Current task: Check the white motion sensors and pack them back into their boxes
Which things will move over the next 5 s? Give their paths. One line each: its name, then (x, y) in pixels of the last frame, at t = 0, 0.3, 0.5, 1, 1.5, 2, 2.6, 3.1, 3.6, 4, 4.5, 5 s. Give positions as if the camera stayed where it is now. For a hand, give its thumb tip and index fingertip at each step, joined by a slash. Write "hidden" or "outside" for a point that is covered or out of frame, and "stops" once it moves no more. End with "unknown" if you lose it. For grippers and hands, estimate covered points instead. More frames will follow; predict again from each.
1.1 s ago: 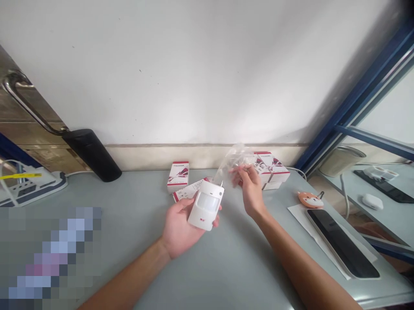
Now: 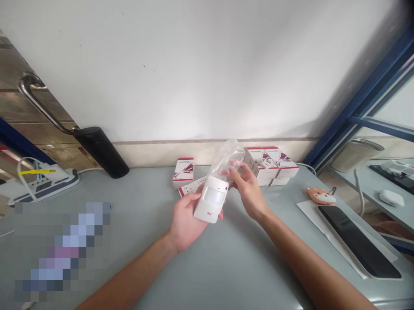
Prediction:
white motion sensor: (211, 200) (209, 196) (209, 197) (209, 195) (223, 194) (224, 196) (225, 197) (225, 197) (222, 198) (204, 180) (201, 180) (211, 178)
clear plastic bag: (226, 159) (221, 165) (218, 166) (217, 162) (227, 175) (224, 180) (226, 189) (227, 191) (225, 193) (206, 180) (202, 180) (212, 178)
left hand: (203, 193)/(217, 185) (202, 191)/(212, 178) (203, 191)/(213, 182) (201, 185)/(213, 186) (224, 203)/(225, 191) (226, 209)/(223, 202) (227, 211)/(222, 203) (229, 210)/(224, 188) (226, 209)/(220, 199) (201, 180)/(202, 175) (203, 182)/(206, 172) (206, 188)/(201, 173)
right hand: (231, 166)/(231, 166) (224, 174)/(223, 168) (224, 177)/(219, 170) (219, 193)/(213, 178) (231, 202)/(220, 181) (231, 211)/(219, 195) (231, 217)/(219, 202) (227, 219)/(220, 205) (224, 222)/(218, 208) (227, 182)/(228, 181) (219, 183)/(219, 181) (231, 185)/(236, 178)

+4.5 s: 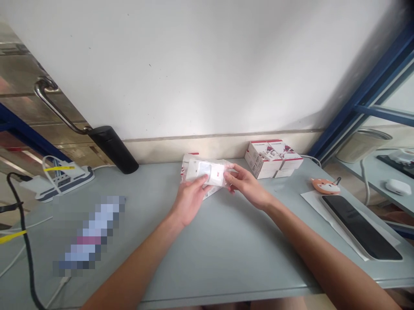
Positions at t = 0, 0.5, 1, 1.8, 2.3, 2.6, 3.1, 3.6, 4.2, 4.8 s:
white motion sensor: (208, 172) (217, 170) (214, 175) (214, 177) (214, 169) (209, 173) (206, 186) (226, 166) (234, 171) (230, 163)
clear plastic bag: (208, 172) (217, 170) (215, 175) (215, 177) (214, 169) (210, 174) (206, 183) (226, 166) (234, 170) (230, 162)
red and white sensor box: (209, 190) (209, 190) (209, 190) (209, 190) (209, 190) (209, 190) (209, 190) (210, 187) (210, 181) (209, 178)
left hand: (209, 173)/(212, 164) (212, 179)/(207, 166) (207, 176)/(202, 170) (198, 169)/(216, 169) (204, 167)/(210, 181) (195, 162)/(207, 173) (200, 167)/(211, 172) (208, 177)/(208, 171) (204, 189)/(211, 182) (209, 187)/(209, 188)
right hand: (225, 174)/(224, 173) (236, 176)/(240, 170) (231, 174)/(232, 179) (230, 172)/(233, 178) (233, 166)/(234, 173) (228, 177)/(229, 179) (210, 206)/(211, 172) (220, 185)/(223, 157) (224, 178)/(234, 161) (227, 171)/(231, 156)

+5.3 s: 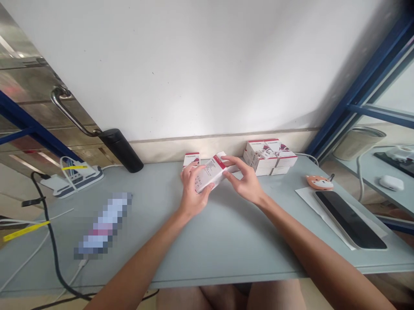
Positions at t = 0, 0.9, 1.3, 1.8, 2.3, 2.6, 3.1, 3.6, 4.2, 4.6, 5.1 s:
red and white sensor box: (210, 173) (213, 186) (219, 188) (220, 185) (213, 181) (214, 171) (211, 184) (226, 189) (218, 191) stops
small clear bag of screws: (267, 152) (267, 152) (267, 152) (267, 152) (267, 152) (267, 152) (267, 152) (267, 153) (266, 154) (265, 155) (216, 181)
left hand: (211, 183)/(207, 170) (224, 194)/(205, 167) (221, 189)/(210, 178) (224, 189)/(208, 172) (215, 181)/(205, 169) (205, 173)/(198, 161) (216, 183)/(203, 160) (223, 194)/(228, 183) (219, 189)/(203, 175) (219, 189)/(204, 175) (222, 192)/(212, 174)
right hand: (225, 174)/(221, 160) (229, 179)/(212, 170) (229, 170)/(224, 173) (227, 174)/(225, 172) (219, 184)/(220, 164) (218, 179)/(224, 162) (218, 177)/(219, 166) (251, 152)/(252, 148) (263, 152)/(258, 147) (264, 150)/(260, 148) (216, 186)/(214, 179)

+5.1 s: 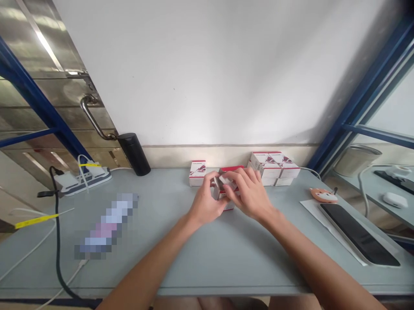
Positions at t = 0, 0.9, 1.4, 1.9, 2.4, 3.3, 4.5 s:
red and white sensor box: (226, 189) (224, 196) (230, 196) (231, 198) (229, 197) stops
left hand: (229, 194)/(221, 176) (232, 196)/(224, 185) (228, 188)/(223, 187) (227, 189)/(224, 188) (227, 186)/(216, 174) (220, 184)/(221, 182) (217, 179)/(218, 178)
right hand: (226, 186)/(223, 179) (237, 184)/(227, 179) (247, 177)/(237, 172) (237, 178)/(235, 181) (235, 179)/(234, 171) (235, 176)/(234, 161) (230, 182)/(224, 178)

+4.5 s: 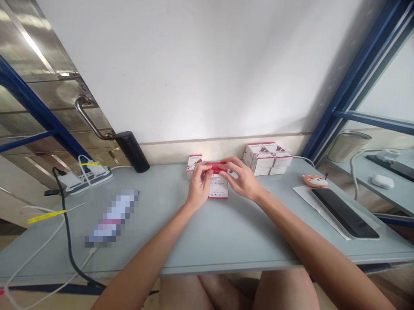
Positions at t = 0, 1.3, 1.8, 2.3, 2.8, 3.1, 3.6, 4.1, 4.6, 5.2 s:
red and white sensor box: (217, 181) (207, 170) (203, 171) (200, 166) (205, 160) stops
red and white sensor box: (259, 155) (259, 155) (259, 155) (259, 155) (255, 152) (254, 154) (215, 170) (219, 175) (223, 178) (216, 176)
left hand: (211, 171)/(212, 169) (190, 174)/(191, 166) (189, 175)/(190, 166) (188, 175)/(190, 166) (204, 180)/(211, 173) (215, 182)/(221, 179) (224, 182)/(210, 162) (222, 191)/(214, 162) (222, 190)/(226, 180) (218, 185)/(217, 169)
right hand: (223, 173)/(218, 170) (223, 183)/(215, 172) (218, 182)/(210, 170) (209, 175)/(197, 168) (247, 158)/(245, 150) (254, 157)/(253, 149) (217, 171)/(220, 156) (228, 163)/(230, 169) (231, 165)/(229, 161) (226, 171)/(218, 171)

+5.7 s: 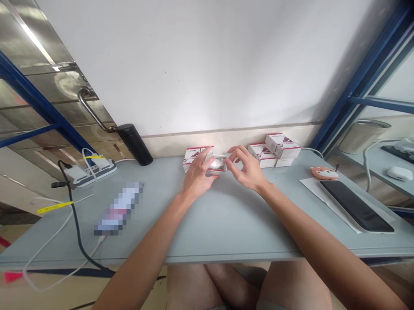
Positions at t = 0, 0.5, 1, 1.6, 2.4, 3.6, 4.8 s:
white motion sensor in plastic bag: (218, 162) (219, 162) (220, 161) (269, 131) (261, 146) (265, 145) (265, 145)
left hand: (217, 173)/(216, 158) (215, 174)/(221, 162) (218, 174)/(218, 155) (217, 172)/(211, 152) (217, 173)/(213, 154) (223, 173)/(203, 161) (225, 174)/(219, 159)
right hand: (228, 160)/(230, 164) (225, 161)/(226, 159) (226, 161)/(227, 162) (286, 129)/(282, 132) (268, 150)/(269, 152) (229, 156)/(225, 153) (229, 156)/(222, 153)

